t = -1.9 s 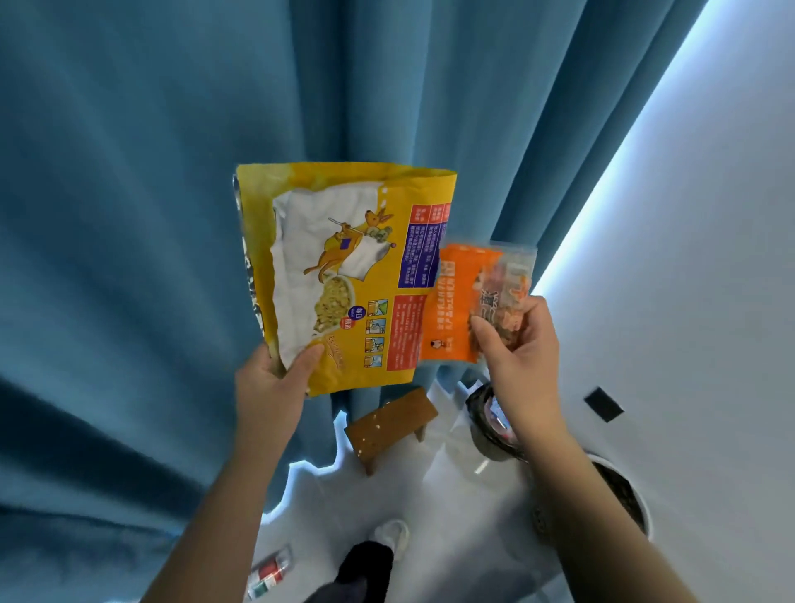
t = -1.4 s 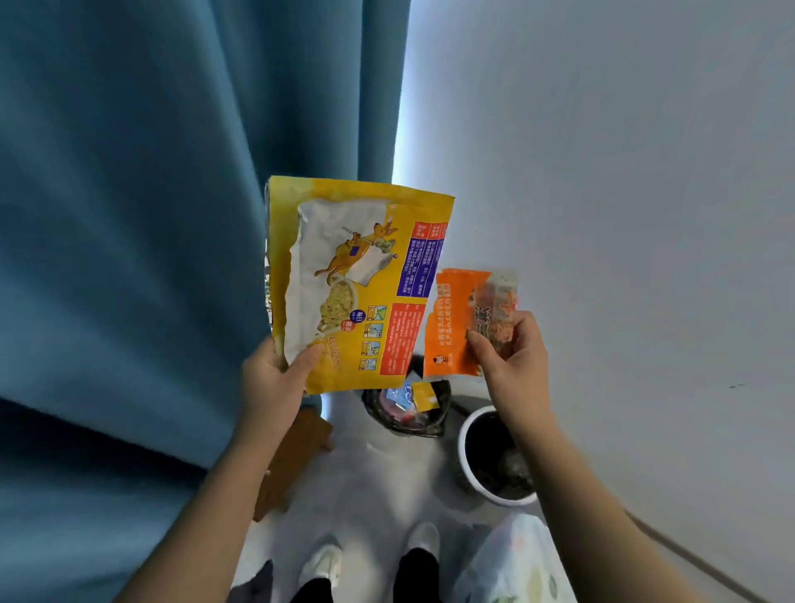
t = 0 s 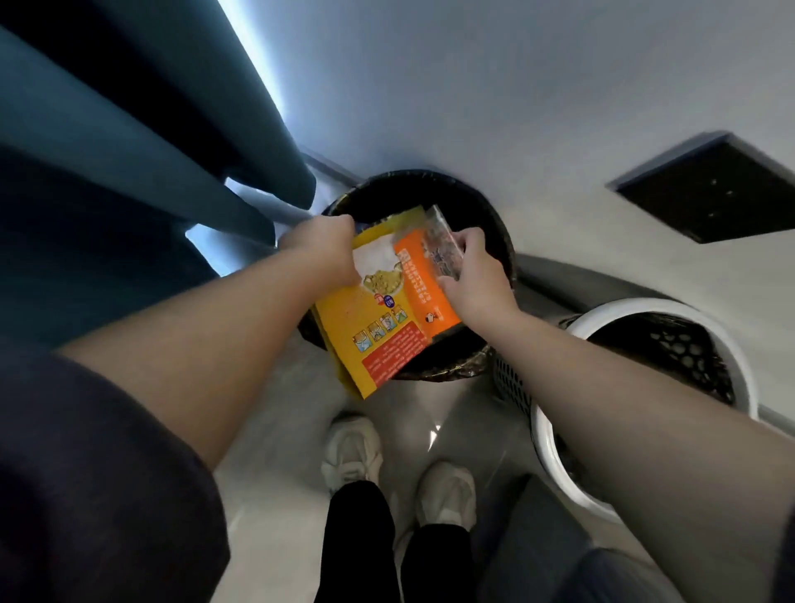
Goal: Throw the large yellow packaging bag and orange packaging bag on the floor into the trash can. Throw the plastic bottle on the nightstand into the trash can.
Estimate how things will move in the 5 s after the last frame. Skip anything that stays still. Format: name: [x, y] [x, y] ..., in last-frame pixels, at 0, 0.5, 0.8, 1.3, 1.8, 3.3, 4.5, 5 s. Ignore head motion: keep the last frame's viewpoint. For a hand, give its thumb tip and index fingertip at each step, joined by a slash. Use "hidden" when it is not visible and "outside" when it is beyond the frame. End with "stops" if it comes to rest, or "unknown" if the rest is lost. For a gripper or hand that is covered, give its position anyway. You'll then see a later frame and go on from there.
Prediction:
large yellow packaging bag: [373, 298] [356, 296] [357, 293] [352, 294] [358, 297] stops
left hand: [359, 274]/[348, 238] [314, 293]/[269, 261] [315, 275]/[285, 232] [332, 283]/[270, 234] [268, 372]/[165, 287] unknown
right hand: [440, 275]/[454, 239] [404, 311]/[417, 260] [386, 302]/[404, 270] [375, 303]/[393, 267] [395, 345]/[410, 268] unknown

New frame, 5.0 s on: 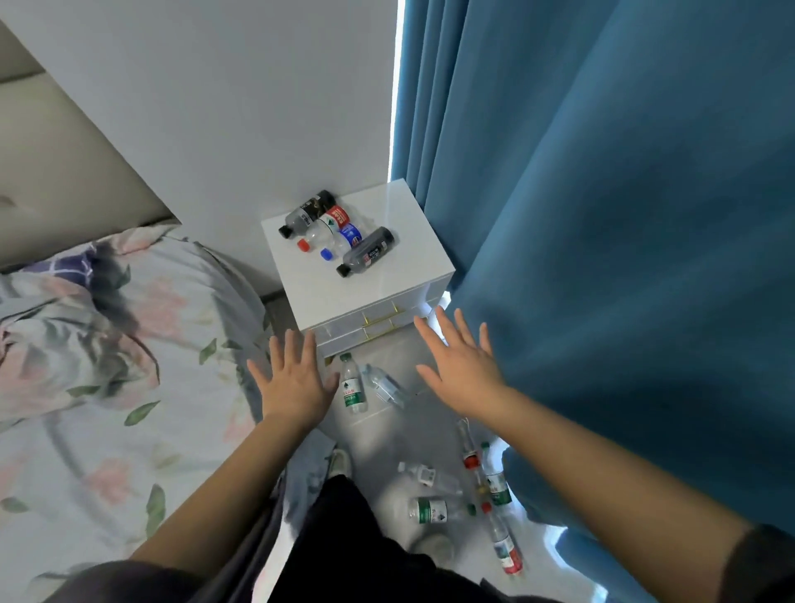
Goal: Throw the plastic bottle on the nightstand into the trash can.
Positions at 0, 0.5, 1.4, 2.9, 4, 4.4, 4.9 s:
clear bottle with blue label and cap: [344, 240] [344, 240] [363, 244] outside outside outside outside
dark plastic bottle with black cap: [366, 251] [366, 251] [401, 275] outside hidden hidden outside
left hand: [337, 365]/[308, 327] [316, 282]/[307, 248] [361, 252]/[356, 225] outside outside outside outside
right hand: [418, 360]/[419, 312] [368, 286]/[363, 254] [407, 280]/[396, 259] outside unknown

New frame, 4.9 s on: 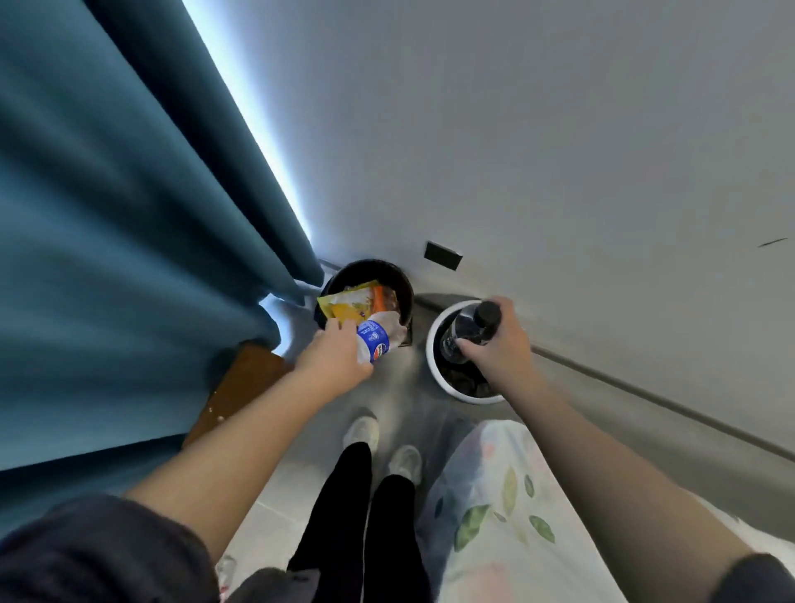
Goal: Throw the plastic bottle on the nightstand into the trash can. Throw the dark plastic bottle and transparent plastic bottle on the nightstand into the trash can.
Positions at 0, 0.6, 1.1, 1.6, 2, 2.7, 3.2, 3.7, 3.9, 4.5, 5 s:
clear bottle with blue label and cap: [376, 337] [453, 348] [446, 340] [440, 333] [436, 328] [436, 328] [436, 328] hidden hidden hidden hidden
left hand: [370, 361]/[352, 329] [437, 344]/[447, 330] [422, 328]/[432, 318] [430, 336]/[441, 321] [430, 336]/[442, 312] [373, 442]/[346, 376] outside outside unknown
right hand: [458, 341]/[481, 308] [473, 347]/[487, 338] [475, 350]/[480, 341] [467, 345]/[470, 333] [467, 352]/[472, 328] [447, 437]/[450, 379] outside outside outside unknown

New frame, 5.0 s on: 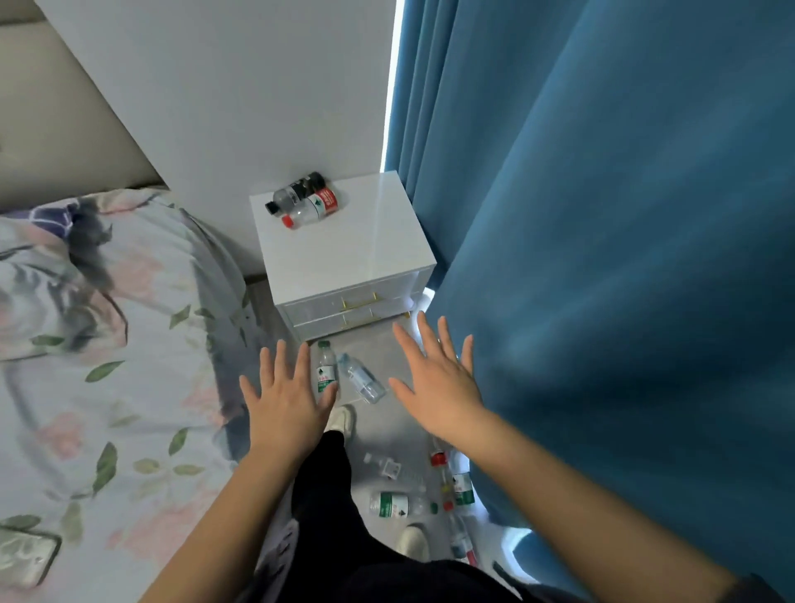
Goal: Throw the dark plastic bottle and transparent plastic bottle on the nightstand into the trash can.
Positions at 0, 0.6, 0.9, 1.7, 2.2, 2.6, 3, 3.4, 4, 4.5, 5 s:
dark plastic bottle with black PH8.0 label: [296, 193] [296, 193] [296, 193] [316, 209] [387, 236] [584, 341] outside hidden hidden hidden hidden
clear bottle with red label and cap: [312, 208] [312, 208] [312, 208] [384, 238] [467, 266] [694, 409] outside hidden hidden hidden hidden
left hand: [333, 374]/[301, 337] [270, 230]/[261, 199] [267, 210]/[276, 187] [316, 235]/[323, 213] [377, 265]/[393, 239] [538, 382]/[591, 347] outside unknown
right hand: [392, 369]/[399, 317] [319, 244]/[311, 218] [302, 211]/[301, 197] [373, 256]/[366, 252] [457, 294]/[450, 261] [639, 458]/[678, 394] outside unknown

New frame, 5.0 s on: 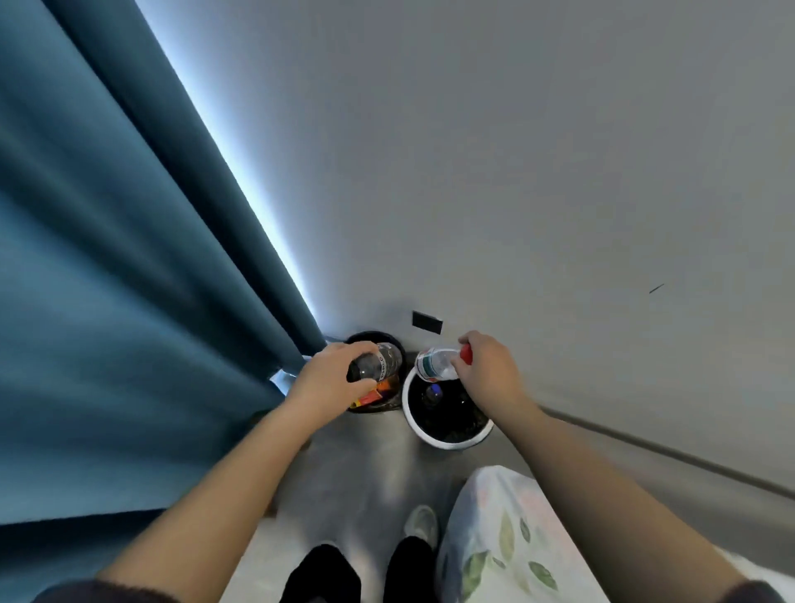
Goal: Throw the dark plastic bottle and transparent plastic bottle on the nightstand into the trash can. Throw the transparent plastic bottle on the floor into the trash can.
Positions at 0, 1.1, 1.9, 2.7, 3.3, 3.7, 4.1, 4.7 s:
dark plastic bottle with black PH8.0 label: [374, 364] [425, 409] [422, 404] stops
clear bottle with red label and cap: [441, 363] [458, 419] stops
left hand: [374, 381]/[380, 348] [424, 409]/[434, 406] [418, 398]/[422, 378] [216, 567]/[178, 524] outside outside outside outside
right hand: [453, 358]/[460, 344] [463, 418]/[456, 408] [449, 414]/[451, 391] [293, 506]/[292, 436] outside outside outside outside

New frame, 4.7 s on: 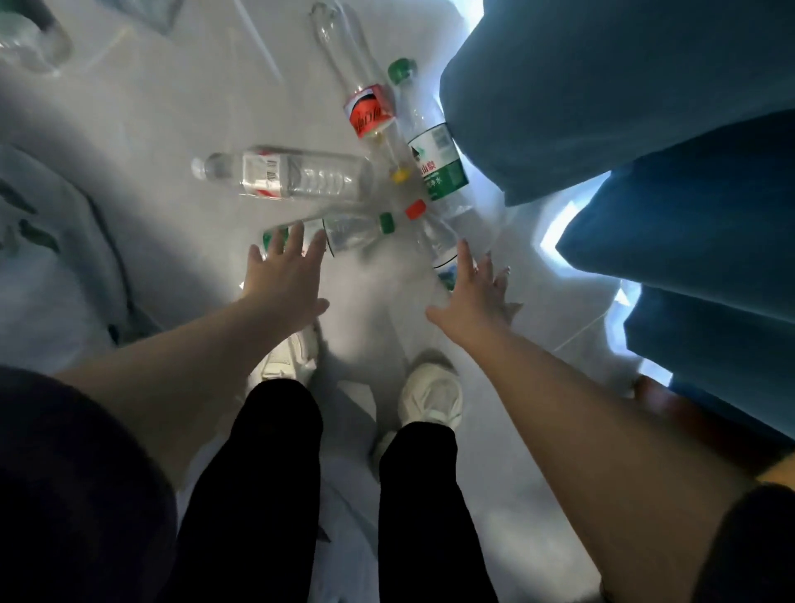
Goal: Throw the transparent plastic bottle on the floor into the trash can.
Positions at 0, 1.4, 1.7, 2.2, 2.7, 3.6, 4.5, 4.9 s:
clear bottle with green label and cap: [325, 234] hidden hidden hidden hidden hidden outside outside
clear bottle with red label and cap: [442, 252] hidden hidden hidden hidden hidden outside outside

